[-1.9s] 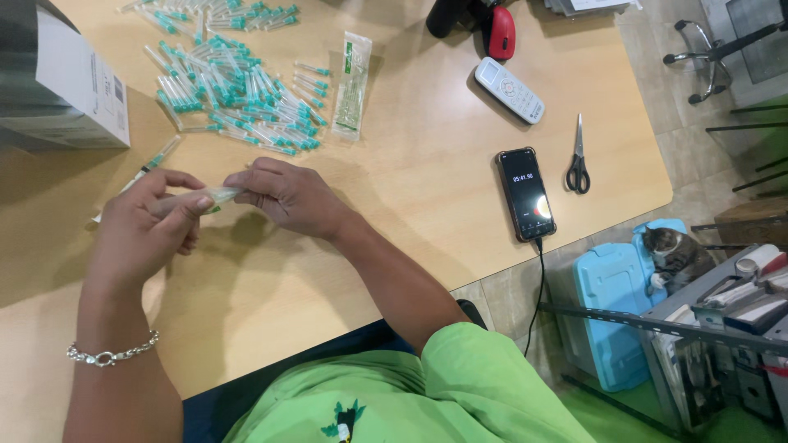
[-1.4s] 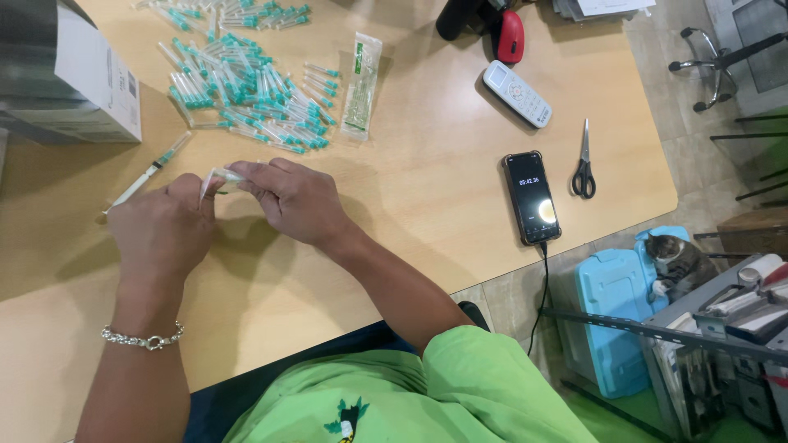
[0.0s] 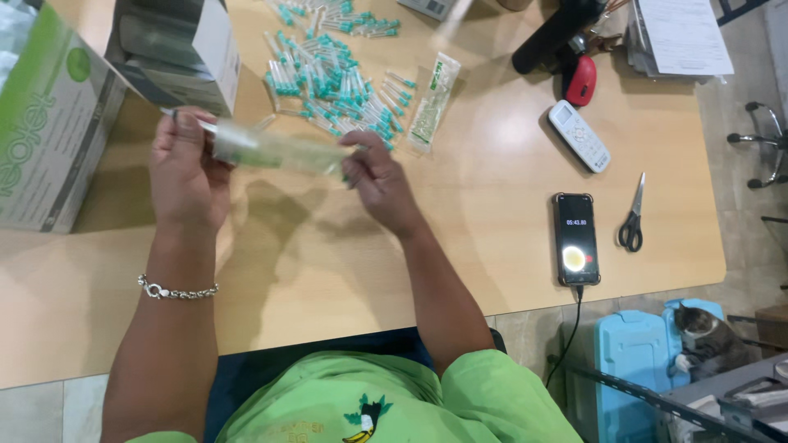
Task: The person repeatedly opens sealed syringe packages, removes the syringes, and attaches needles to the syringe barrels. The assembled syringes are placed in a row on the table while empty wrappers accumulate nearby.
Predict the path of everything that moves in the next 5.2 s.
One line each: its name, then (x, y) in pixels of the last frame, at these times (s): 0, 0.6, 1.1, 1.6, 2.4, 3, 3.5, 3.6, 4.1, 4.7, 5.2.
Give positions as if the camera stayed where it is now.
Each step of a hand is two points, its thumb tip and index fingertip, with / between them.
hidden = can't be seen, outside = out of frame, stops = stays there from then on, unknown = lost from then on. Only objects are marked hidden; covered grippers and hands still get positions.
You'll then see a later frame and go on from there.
clear plastic syringe: (209, 128) (253, 153) (277, 147) (291, 154) (301, 164) (305, 171) (319, 179) (318, 178) (263, 157) (243, 172) (243, 172)
clear and green syringe wrapper: (281, 153) (471, 105) stops
capped needle with teal hub: hidden (340, 161) (334, 155) (345, 149) (357, 146) (338, 154) (348, 157) (346, 157) (297, 145) stops
left hand: (187, 114)/(205, 122) (250, 130)/(258, 145) (286, 147)/(285, 149) (298, 154)/(298, 156) (307, 168)/(306, 164) (311, 171)/(315, 167) (324, 178)/(329, 186) (324, 177)/(324, 182) (272, 162)/(263, 156) outside outside
right hand: (346, 163)/(343, 149) (440, 129)/(463, 118) (332, 172)/(336, 165) (353, 164)/(356, 147) (358, 143)/(357, 139) (337, 152)/(345, 146) (337, 156)/(346, 151) (337, 155)/(347, 151) (345, 142)/(353, 132) (349, 147)/(345, 143) (346, 148)/(344, 143)

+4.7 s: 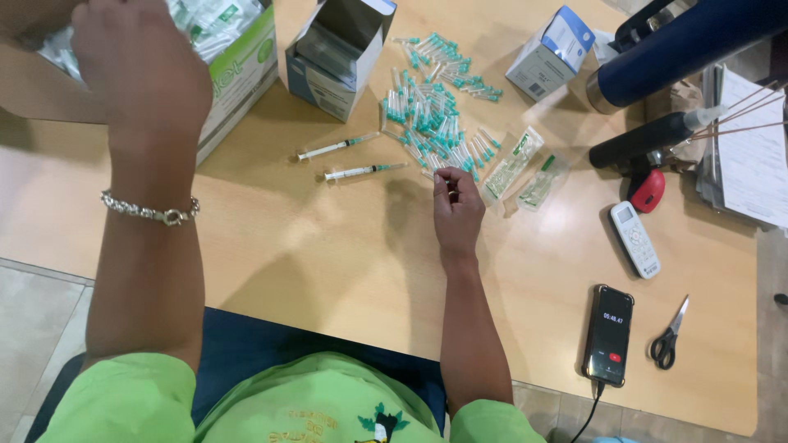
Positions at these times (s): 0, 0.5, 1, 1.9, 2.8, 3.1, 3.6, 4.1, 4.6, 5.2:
clear plastic syringe: hidden hidden (421, 189) (406, 189) (417, 175) (423, 181) (419, 180) (418, 178) (417, 181) (418, 168)
clear and green syringe wrapper: hidden outside (426, 188) (406, 192) (418, 184) (415, 192) (414, 192) (414, 187) (415, 189) (425, 178)
capped needle with teal hub: hidden hidden hidden hidden hidden hidden (455, 184) (454, 182) (453, 185) (449, 166)
left hand: (166, 41)/(162, 39) (174, 15)/(164, 26) (411, 195)/(407, 195) (382, 192)/(386, 192) (398, 181)/(407, 178) (401, 181)/(410, 176) (399, 184)/(407, 177) (398, 184)/(405, 180) (400, 189)/(402, 188) (401, 182)/(399, 174)
right hand: (440, 179)/(438, 174) (438, 179)/(438, 174) (429, 188)/(430, 182) (414, 194)/(428, 219) (434, 180)/(437, 171) (442, 188)/(443, 166) (462, 181)/(465, 180) (460, 179)/(464, 179) (447, 182)/(454, 180) (454, 172)/(444, 168)

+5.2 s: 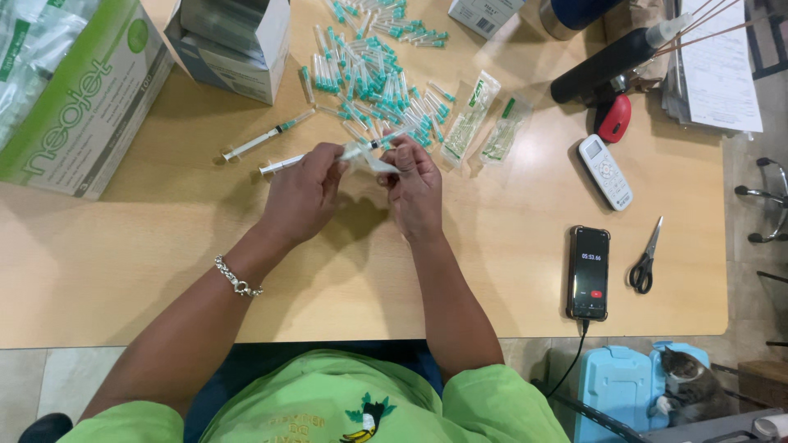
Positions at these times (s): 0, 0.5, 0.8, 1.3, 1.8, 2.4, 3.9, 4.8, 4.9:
clear plastic syringe: (355, 151) (394, 154) (396, 154) (434, 147) (329, 161) stops
clear and green syringe wrapper: (367, 159) (377, 160) (378, 158) (343, 134) (337, 119) (472, 152) (471, 163) stops
capped needle with teal hub: (395, 135) (430, 143) (412, 142) (383, 138) (355, 135) stops
clear plastic syringe: hidden hidden hidden hidden hidden hidden (172, 45) (352, 190) (356, 183)
clear and green syringe wrapper: hidden hidden hidden hidden hidden hidden (184, 28) (354, 190) (357, 184)
left hand: (344, 165)/(341, 155) (344, 166)/(347, 149) (346, 169)/(351, 176) (324, 153)/(332, 166) (319, 142)/(323, 155) (344, 176)/(344, 171) (175, 87)/(191, 47) (321, 192)/(335, 188) (325, 192)/(339, 179)
right hand: (400, 143)/(389, 139) (438, 138)/(426, 139) (442, 141)/(427, 139) (473, 138)/(460, 136) (362, 171)/(358, 162) (486, 147)/(509, 153) (380, 162)/(373, 158) (368, 196)/(372, 197) (373, 188)/(379, 195)

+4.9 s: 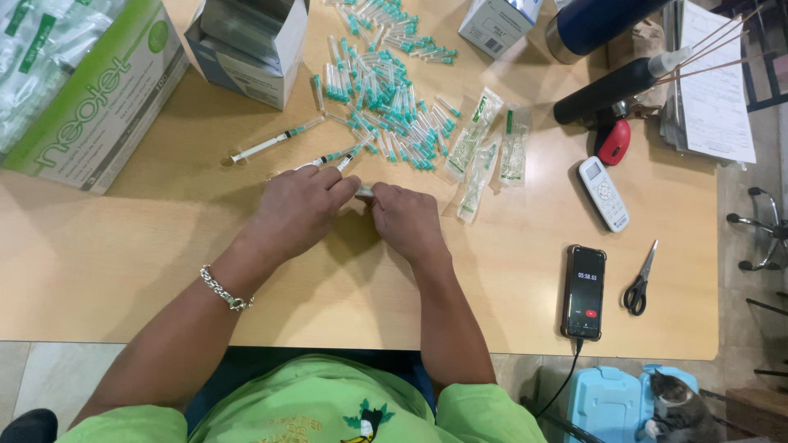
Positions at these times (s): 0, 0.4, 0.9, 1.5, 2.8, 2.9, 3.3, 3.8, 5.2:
clear plastic syringe: (310, 165) (310, 165) (310, 165) hidden (320, 160) (311, 164) (303, 151) (269, 158) (269, 158)
capped needle with teal hub: (343, 153) (343, 153) (343, 153) hidden (342, 150) (339, 148) (328, 141) (313, 125) (313, 125)
clear plastic syringe: (345, 162) (345, 162) hidden hidden (329, 168) (317, 166) (309, 156) (281, 159) (281, 159)
capped needle with teal hub: (363, 143) (363, 143) hidden hidden (359, 150) (347, 148) (340, 140) (319, 126) (319, 126)
clear plastic syringe: (362, 192) (354, 192) (374, 176) (440, 165) (484, 173) (491, 172) (500, 181) (466, 155) (389, 175)
clear and green syringe wrapper: (362, 192) (353, 192) (375, 169) (368, 132) (481, 140) (486, 148) (478, 160) stops
capped needle with teal hub: hidden hidden hidden hidden (370, 158) (370, 158) (370, 158) (373, 159) (356, 165)
left hand: (331, 199)/(346, 187) (338, 191)/(357, 167) (360, 186)/(365, 181) (340, 172)/(347, 170) (318, 181)/(307, 169) (311, 176)/(298, 163) (308, 162)/(296, 150) (357, 165)/(367, 152) (350, 163)/(352, 164)
right hand: (379, 197)/(383, 205) (351, 202)/(367, 220) (376, 181)/(374, 184) (472, 149)/(455, 156) (520, 159)/(508, 157) (531, 164)/(519, 161) (531, 165)/(518, 163) (463, 153)/(467, 128) (386, 171)/(379, 167)

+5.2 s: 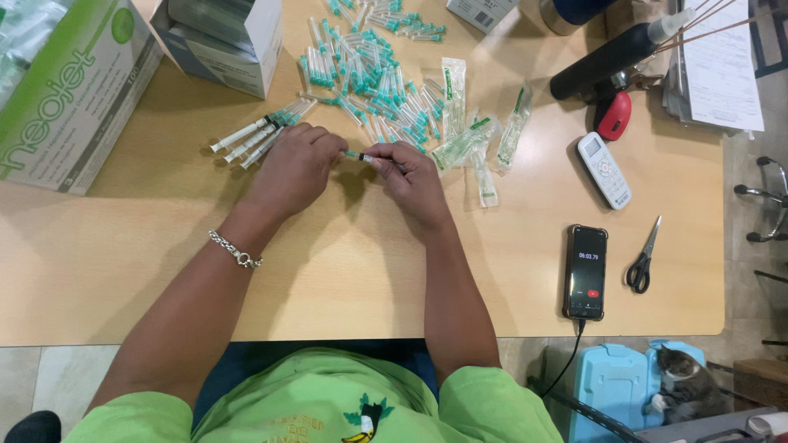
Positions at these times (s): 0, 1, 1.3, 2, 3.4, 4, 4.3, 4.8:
clear plastic syringe: (376, 161) (325, 180) (325, 172) (330, 181) stops
capped needle with teal hub: (343, 153) (318, 142) (318, 138) (318, 127) stops
clear plastic syringe: hidden hidden hidden hidden (350, 144) (351, 160) (360, 143) (364, 159)
clear and green syringe wrapper: hidden hidden hidden hidden (347, 134) (339, 151) (344, 141) (359, 159)
left hand: (337, 151)/(340, 152) (303, 114)/(316, 106) (325, 99)/(323, 96) (47, 34)/(37, 28) (368, 157)/(357, 147) (313, 123)/(300, 142) (325, 133)/(310, 145) (327, 135)/(326, 164)
right hand: (373, 158)/(366, 154) (321, 216)/(321, 170) (328, 192)/(329, 171) (351, 167)/(357, 144) (353, 171)/(352, 163) (346, 186)/(368, 151) (394, 152)/(378, 146) (366, 170)/(370, 147)

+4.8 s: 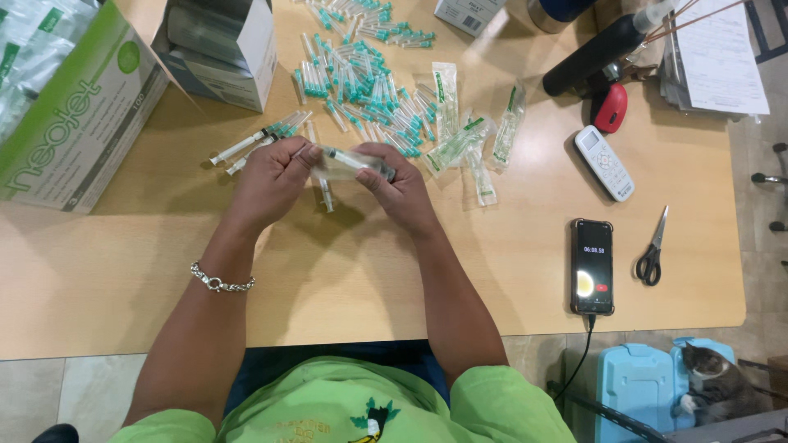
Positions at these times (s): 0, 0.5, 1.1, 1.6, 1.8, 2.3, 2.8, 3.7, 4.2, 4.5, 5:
clear plastic syringe: (353, 161) (346, 165) (338, 151) (335, 159) (284, 129) (310, 128) (308, 129) (296, 147) (304, 155) (318, 154) (331, 163)
clear and green syringe wrapper: (348, 161) (342, 166) (338, 159) (333, 176) (356, 142) (482, 120) (495, 126) (492, 133) (504, 140) stops
capped needle with teal hub: hidden hidden hidden hidden (362, 176) (362, 176) (362, 176) (362, 176) (355, 173) (377, 154) (368, 158)
left hand: (316, 140)/(317, 168) (331, 155)/(301, 171) (289, 131)/(322, 147) (308, 135)/(323, 146) (249, 104)/(264, 119) (287, 124)/(286, 121) (286, 128)/(292, 117) (260, 116)/(274, 119) (310, 148)/(321, 125) (320, 157)/(333, 142) (328, 166)/(344, 160)
right hand: (356, 171)/(358, 149) (354, 168)/(353, 156) (375, 157)/(373, 145) (364, 167)/(349, 150) (398, 152)/(380, 140) (456, 135)/(491, 124) (487, 148)/(484, 123) (496, 145)/(493, 125) (359, 179)/(362, 170) (378, 155)/(374, 152) (375, 156)/(364, 153)

